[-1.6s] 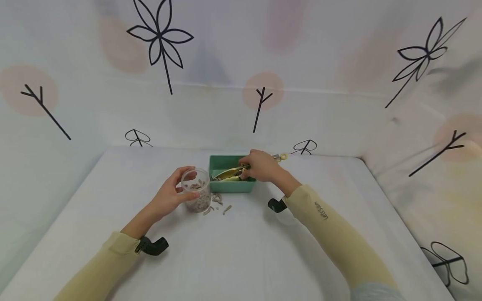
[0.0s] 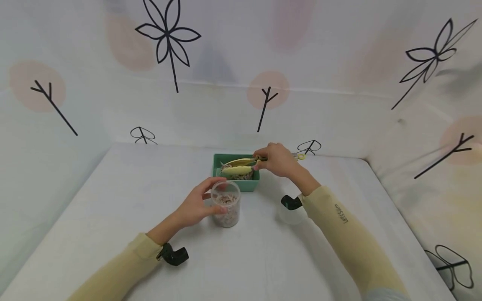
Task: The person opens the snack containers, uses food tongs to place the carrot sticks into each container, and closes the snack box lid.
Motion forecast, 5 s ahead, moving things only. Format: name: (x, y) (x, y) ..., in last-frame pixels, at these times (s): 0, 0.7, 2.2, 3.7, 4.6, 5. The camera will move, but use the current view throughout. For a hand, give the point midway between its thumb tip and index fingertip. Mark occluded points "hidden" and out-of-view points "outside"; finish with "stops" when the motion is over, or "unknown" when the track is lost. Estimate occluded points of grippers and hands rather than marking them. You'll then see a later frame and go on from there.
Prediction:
clear plastic snack jar: (226, 204) (217, 194) stops
bunch of brownish snack sticks: (230, 166) (234, 162) (219, 179) hidden hidden hidden
left hand: (233, 195) (224, 185) stops

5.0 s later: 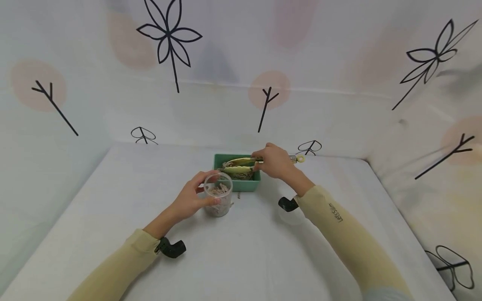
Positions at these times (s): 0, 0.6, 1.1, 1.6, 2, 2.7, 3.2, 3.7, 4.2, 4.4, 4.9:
yellow-tipped food tongs: (257, 164) (266, 157) (266, 154) (257, 171) (256, 173) (276, 167) (312, 180) (322, 190) (327, 196) stops
bunch of brownish snack sticks: (233, 166) (238, 156) (232, 155) (222, 177) (220, 188) hidden hidden hidden hidden hidden hidden
right hand: (259, 164) (271, 156) (271, 155) (262, 174) (260, 175) (283, 167) (319, 181) (330, 189) (335, 194) (343, 191) (312, 195)

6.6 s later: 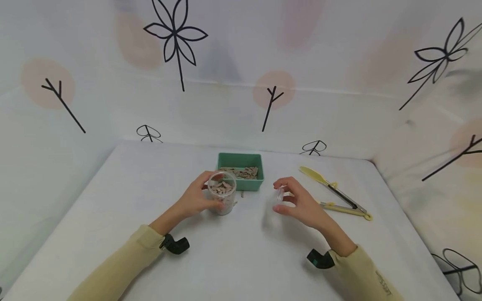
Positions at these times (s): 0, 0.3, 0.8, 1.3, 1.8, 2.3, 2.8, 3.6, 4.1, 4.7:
clear plastic snack jar: (221, 193) (224, 193) (230, 192) (233, 194) stops
clear round plastic lid: (279, 197) (256, 188) (237, 188) (245, 192) stops
left hand: (230, 189) (234, 190) (243, 192) (249, 197) (249, 196) (249, 196) (247, 194) stops
right hand: (281, 198) (268, 194) (244, 196) (245, 196) (248, 193) (248, 193) (253, 200) (250, 198) (253, 197) (252, 193)

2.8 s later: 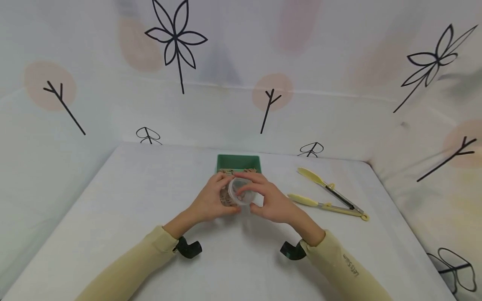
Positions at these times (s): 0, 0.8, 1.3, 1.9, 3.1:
right hand: (252, 200) (249, 199) (251, 198) (251, 194) (246, 189)

